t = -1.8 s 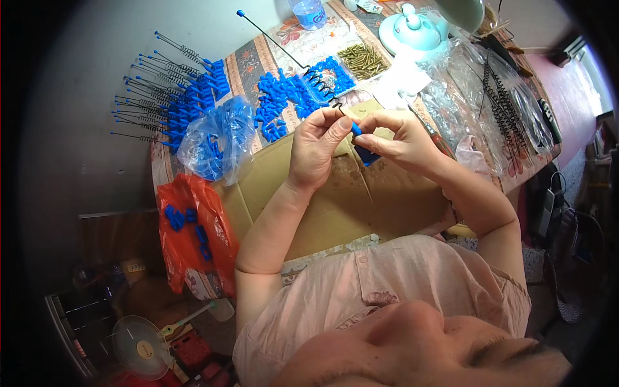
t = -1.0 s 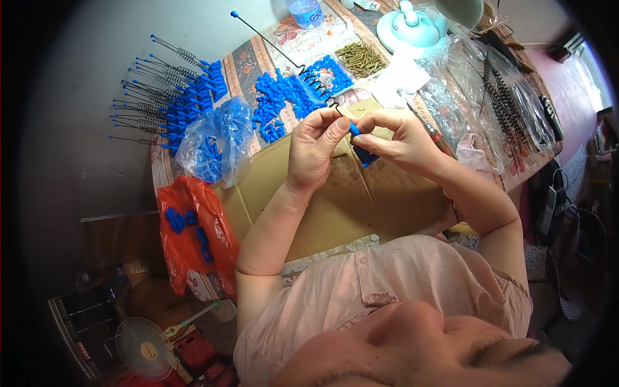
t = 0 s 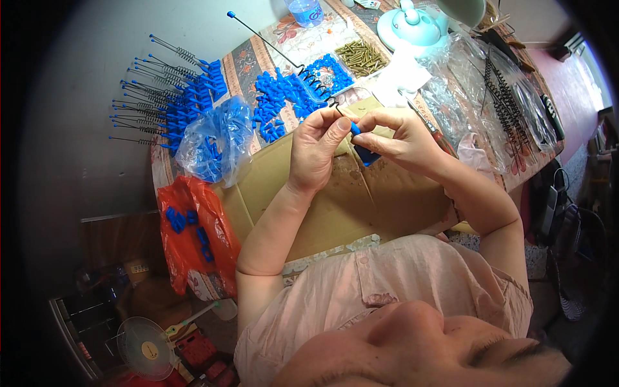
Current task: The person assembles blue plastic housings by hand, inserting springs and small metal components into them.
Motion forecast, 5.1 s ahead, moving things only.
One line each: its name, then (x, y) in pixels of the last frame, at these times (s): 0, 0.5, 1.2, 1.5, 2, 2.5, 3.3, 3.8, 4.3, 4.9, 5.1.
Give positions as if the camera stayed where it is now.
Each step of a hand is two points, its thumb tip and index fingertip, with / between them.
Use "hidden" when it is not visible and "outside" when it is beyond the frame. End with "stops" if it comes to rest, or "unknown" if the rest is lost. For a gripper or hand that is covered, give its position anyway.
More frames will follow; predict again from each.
left hand: (344, 121)/(349, 116) (343, 120)/(349, 116) (342, 121)/(348, 117) (343, 122)/(349, 118) (345, 121)/(349, 118) (341, 122)/(345, 119) (341, 121)/(342, 120) (345, 123)/(350, 123) (346, 125)/(347, 125) (353, 128)/(350, 126) (355, 128)/(350, 124)
right hand: (360, 139)/(356, 135) (359, 141)/(357, 135) (361, 138)/(357, 134) (360, 138)/(357, 135) (360, 137)/(360, 135) (357, 136)/(356, 135) (364, 134)/(351, 137) (368, 136)/(357, 142) (367, 135)/(355, 145) (369, 131)/(354, 145) (370, 130)/(354, 145)

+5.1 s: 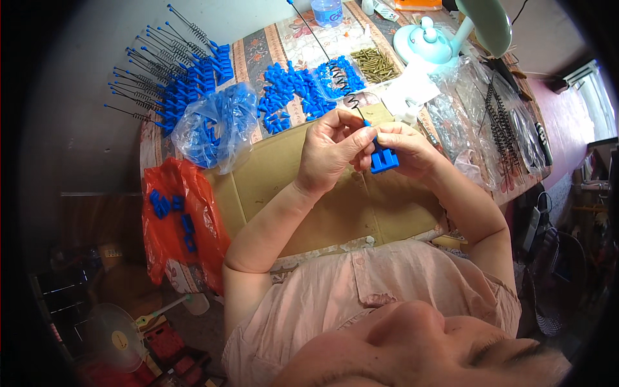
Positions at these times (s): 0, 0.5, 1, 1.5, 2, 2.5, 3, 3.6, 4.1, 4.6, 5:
black coiled spring rod with blue plastic base and tip: (346, 91) (349, 91) (349, 91) (345, 94) (352, 94) (352, 92) (354, 93) (348, 95) (351, 97) (306, 96) (288, 129)
left hand: (368, 130)/(363, 125) (363, 129)/(366, 124) (366, 129)/(369, 127) (364, 126)/(367, 126) (363, 125)/(368, 127) (366, 128)/(366, 126) (360, 123)/(367, 122) (359, 122)/(362, 123) (364, 129)/(361, 128) (320, 118)/(312, 119) (301, 146)/(293, 145)
right hand: (382, 134)/(363, 146) (388, 133)/(372, 151) (393, 130)/(382, 152) (385, 132)/(369, 143) (383, 137)/(366, 140) (379, 136)/(362, 141) (383, 140)/(366, 146) (380, 136)/(363, 141) (376, 139)/(365, 137) (372, 137)/(362, 114) (363, 152)/(356, 144)

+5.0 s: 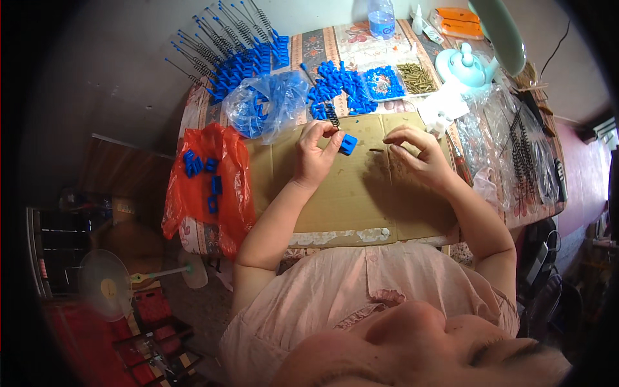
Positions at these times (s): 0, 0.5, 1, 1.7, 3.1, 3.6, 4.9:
black coiled spring rod with blue plastic base and tip: (333, 117) (341, 117) stops
right hand: (395, 149)/(390, 141) (354, 141)/(350, 120) (344, 129)/(350, 124) stops

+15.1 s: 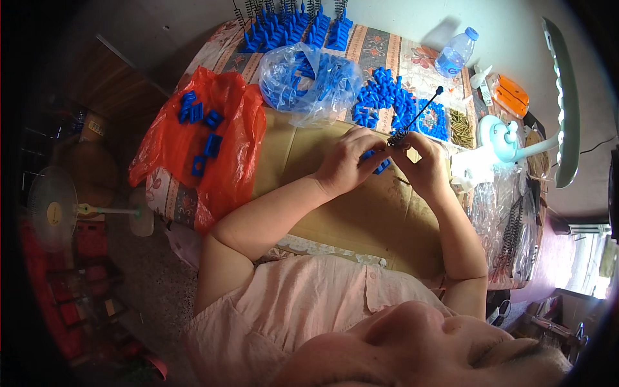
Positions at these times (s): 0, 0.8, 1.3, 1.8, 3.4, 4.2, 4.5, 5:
right hand: (391, 151)/(398, 146) (391, 150)/(398, 146) (391, 150)/(398, 146) (391, 151)/(398, 147) (392, 150)/(397, 146) (548, 287)/(534, 320) (513, 313)/(499, 344) (476, 319)/(468, 349)

